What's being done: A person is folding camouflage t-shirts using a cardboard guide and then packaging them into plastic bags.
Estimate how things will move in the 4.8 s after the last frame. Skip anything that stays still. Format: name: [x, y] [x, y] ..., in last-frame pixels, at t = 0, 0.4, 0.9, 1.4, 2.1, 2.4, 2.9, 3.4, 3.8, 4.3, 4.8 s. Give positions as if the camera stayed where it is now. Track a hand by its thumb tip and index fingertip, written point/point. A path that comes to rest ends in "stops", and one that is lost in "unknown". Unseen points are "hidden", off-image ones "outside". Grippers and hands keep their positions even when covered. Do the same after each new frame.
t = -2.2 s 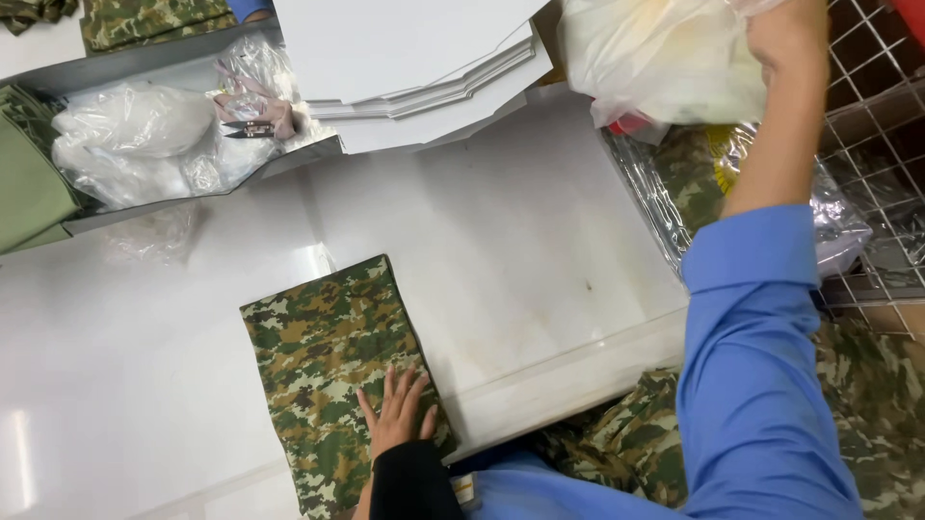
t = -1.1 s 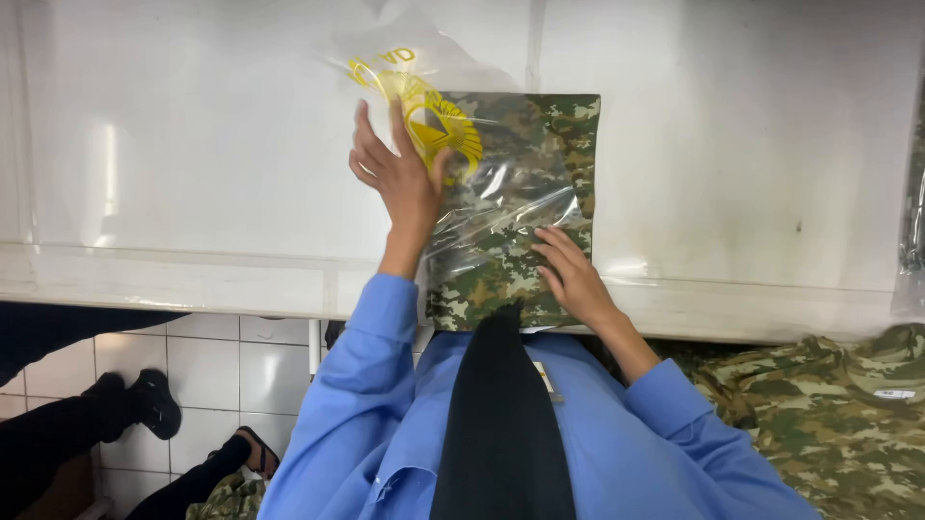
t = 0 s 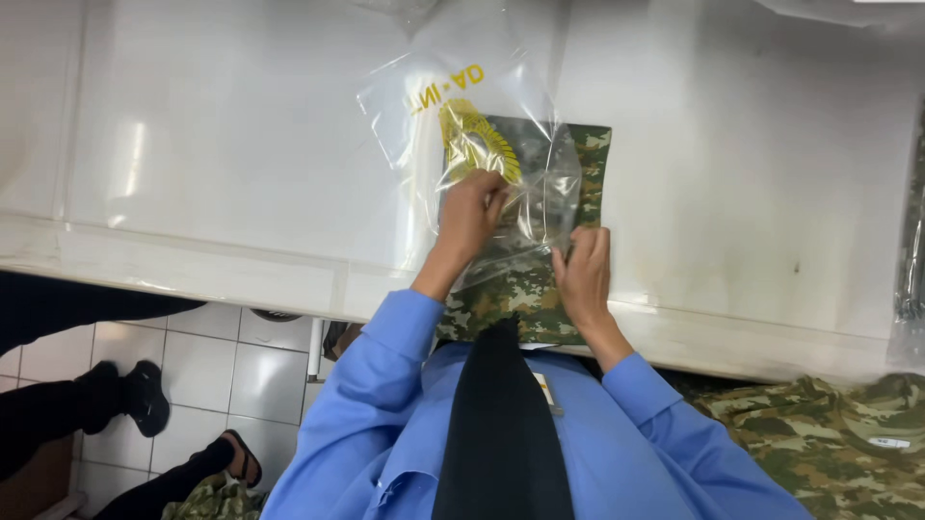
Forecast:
folded camouflage t-shirt: [523, 231] [523, 231] [523, 231] [523, 231] [523, 231] [552, 241] [542, 251] [515, 256] [515, 256] [515, 256] [508, 241]
clear plastic bag with yellow logo: [477, 156] [474, 157] [474, 138] [483, 68] [493, 72] [514, 74] [533, 85] [529, 90] [541, 98] [527, 131] [513, 212]
left hand: [510, 203]/[508, 200] [544, 296]/[543, 288] [468, 255]/[455, 232] [449, 187]/[445, 171] [475, 208]/[460, 174] [547, 207]/[548, 187] [597, 134]/[598, 132] [610, 192]/[608, 194] [467, 192]/[465, 179] [427, 245]/[423, 249] [426, 316]/[421, 322]
right hand: [563, 254]/[572, 248] [511, 252]/[511, 218] [538, 231]/[551, 213] [527, 160]/[545, 121] [551, 154]/[551, 124] [610, 197]/[639, 169] [604, 185]/[603, 170] [601, 191]/[604, 182] [619, 186]/[619, 191] [584, 267]/[580, 273] [586, 338]/[590, 343]

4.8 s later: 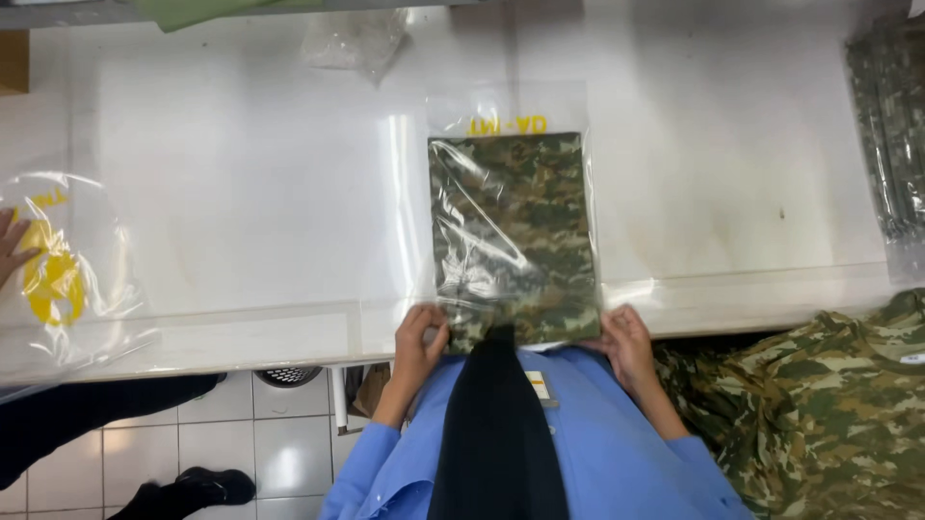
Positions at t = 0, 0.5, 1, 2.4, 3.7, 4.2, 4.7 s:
folded camouflage t-shirt: [513, 241] [545, 169] [456, 255] [537, 194] [500, 170] [508, 178] [608, 224]
clear plastic bag with yellow logo: [512, 214] [550, 160] [431, 259] [546, 200] [514, 174] [528, 184] [615, 229]
left hand: [448, 330]/[445, 336] [550, 322]/[543, 322] [596, 224]/[597, 224] [549, 299]/[550, 280] [510, 218]/[511, 185] [450, 264]/[414, 251] [545, 278]/[529, 258]
right hand: [607, 321]/[612, 326] [581, 263]/[589, 259] [562, 313]/[563, 282] [677, 256]/[641, 255] [570, 249]/[561, 242] [604, 236]/[597, 255] [665, 255]/[670, 252]

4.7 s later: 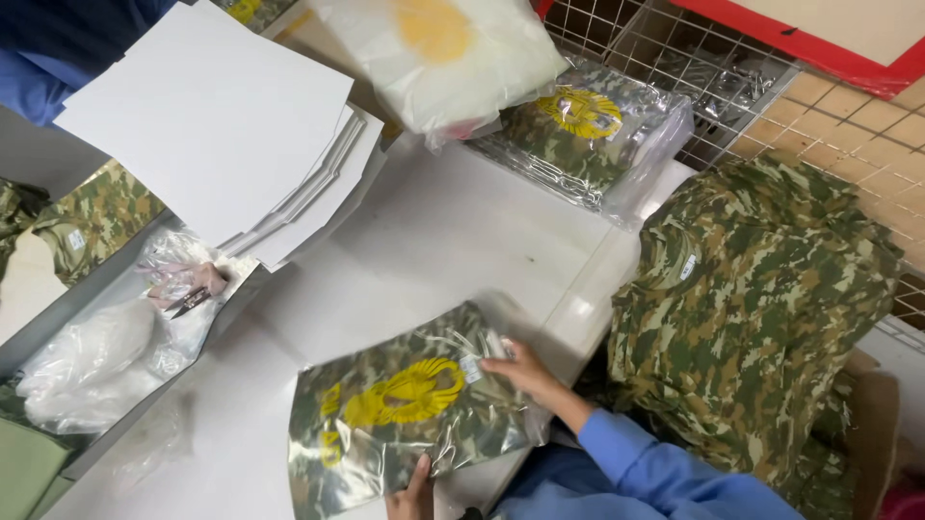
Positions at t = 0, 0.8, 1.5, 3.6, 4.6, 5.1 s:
folded camouflage t-shirt: [412, 409] [588, 123] [593, 111] [553, 149] stops
clear plastic bag with yellow logo: [419, 407] [597, 125] [603, 115] [563, 154] stops
camouflage t-shirt: [752, 318] [752, 318] [752, 318] [847, 392] [369, 383] [401, 393]
left hand: [430, 466]/[411, 457] [482, 364]/[459, 357] [468, 394]/[455, 381] [726, 443]/[704, 448] unknown
right hand: [481, 371]/[492, 354] [641, 129]/[663, 134] [554, 118]/[567, 97] [924, 243]/[895, 230] outside [502, 384]/[516, 345]

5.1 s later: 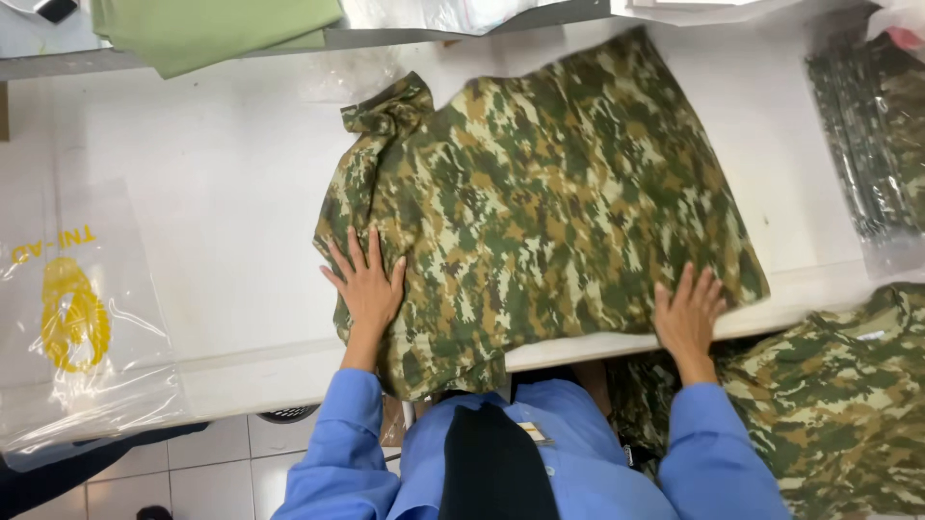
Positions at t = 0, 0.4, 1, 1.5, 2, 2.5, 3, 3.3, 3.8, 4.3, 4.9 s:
camouflage t-shirt: [535, 224] [539, 233] [565, 225] [545, 214] [536, 226] stops
white cardboard sheet: outside outside outside outside outside outside outside outside [538, 229] [448, 225] [450, 224]
left hand: [403, 264]/[375, 235] [427, 204]/[403, 178] [419, 279]/[391, 253] [411, 324]/[379, 294] [440, 328]/[416, 294] [444, 303]/[415, 276] [478, 254]/[448, 225] [610, 223]/[550, 156] [396, 282]/[397, 273] [344, 316]/[359, 314] [358, 323]/[359, 322]
right hand: [658, 290]/[691, 272] [695, 165]/[694, 166] [695, 238]/[708, 223] [693, 279]/[713, 253] outside outside outside [598, 112]/[595, 98] [629, 244]/[631, 213] [540, 249]/[545, 227] [542, 259]/[557, 241]

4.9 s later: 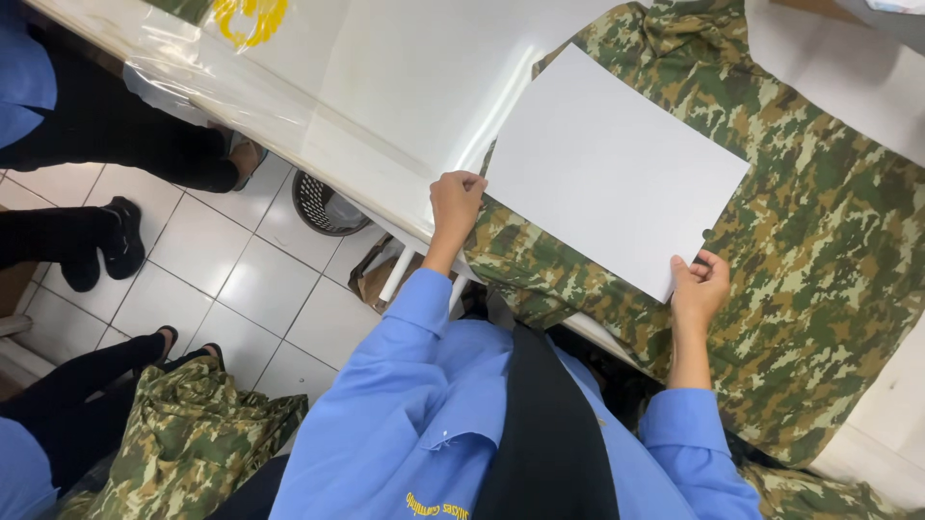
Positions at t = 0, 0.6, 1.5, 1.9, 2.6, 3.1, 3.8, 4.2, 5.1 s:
camouflage t-shirt: [694, 217] [695, 208] [711, 221] [714, 213] [712, 215] [705, 220] [709, 240] [716, 259] [704, 247]
white cardboard sheet: [614, 170] [615, 166] [526, 124] stops
left hand: [483, 191]/[482, 192] [486, 187]/[478, 183] [517, 169]/[508, 173] [500, 158]/[493, 169] [591, 178]/[642, 157] [680, 29]/[686, 17] [518, 172]/[513, 157] [526, 183]/[518, 188] [546, 167]/[542, 172]
right hand: [674, 263]/[702, 258] [670, 266]/[695, 259] [784, 437]/[790, 414] [861, 387]/[866, 385] [845, 351]/[840, 368] outside [806, 290]/[831, 283] [650, 208]/[648, 202] [540, 206]/[542, 185]

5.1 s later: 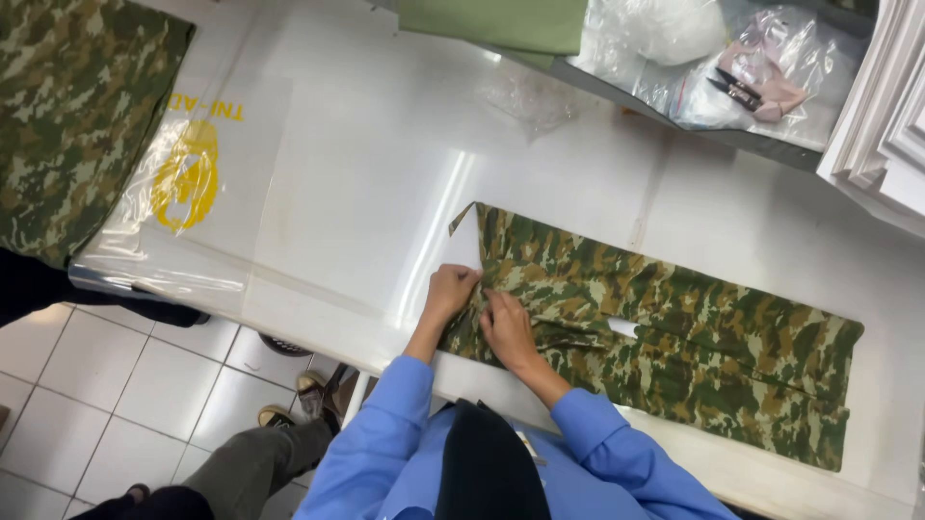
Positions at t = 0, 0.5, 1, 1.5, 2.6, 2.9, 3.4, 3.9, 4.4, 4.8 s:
camouflage t-shirt: [643, 332] [613, 325] [620, 338] [611, 309] [643, 326] [659, 329] [647, 333] [672, 347] [645, 303] [595, 304]
white cardboard sheet: [462, 246] [462, 246] [462, 246] [462, 246] [462, 246] [462, 246] [462, 246] [462, 246] [537, 266] hidden
small clear plastic clip: hidden hidden [517, 206] [468, 275] [503, 276] [513, 276] [513, 276] [513, 276] [574, 284] hidden
left hand: [485, 284]/[484, 287] [481, 290]/[476, 292] [476, 296]/[474, 298] [470, 292]/[457, 274] [523, 266]/[516, 232] [632, 335]/[637, 313] [611, 345]/[612, 340] [631, 338]/[636, 332] [634, 429]/[636, 423] [620, 414]/[619, 414]
right hand: [489, 319]/[487, 298] [539, 99]/[540, 85] [525, 211]/[522, 204] [473, 270]/[472, 274] [805, 404]/[817, 391] [841, 418]/[844, 410] [838, 422]/[851, 422] [915, 438]/[890, 421] [629, 278]/[655, 247] [679, 283]/[690, 280]

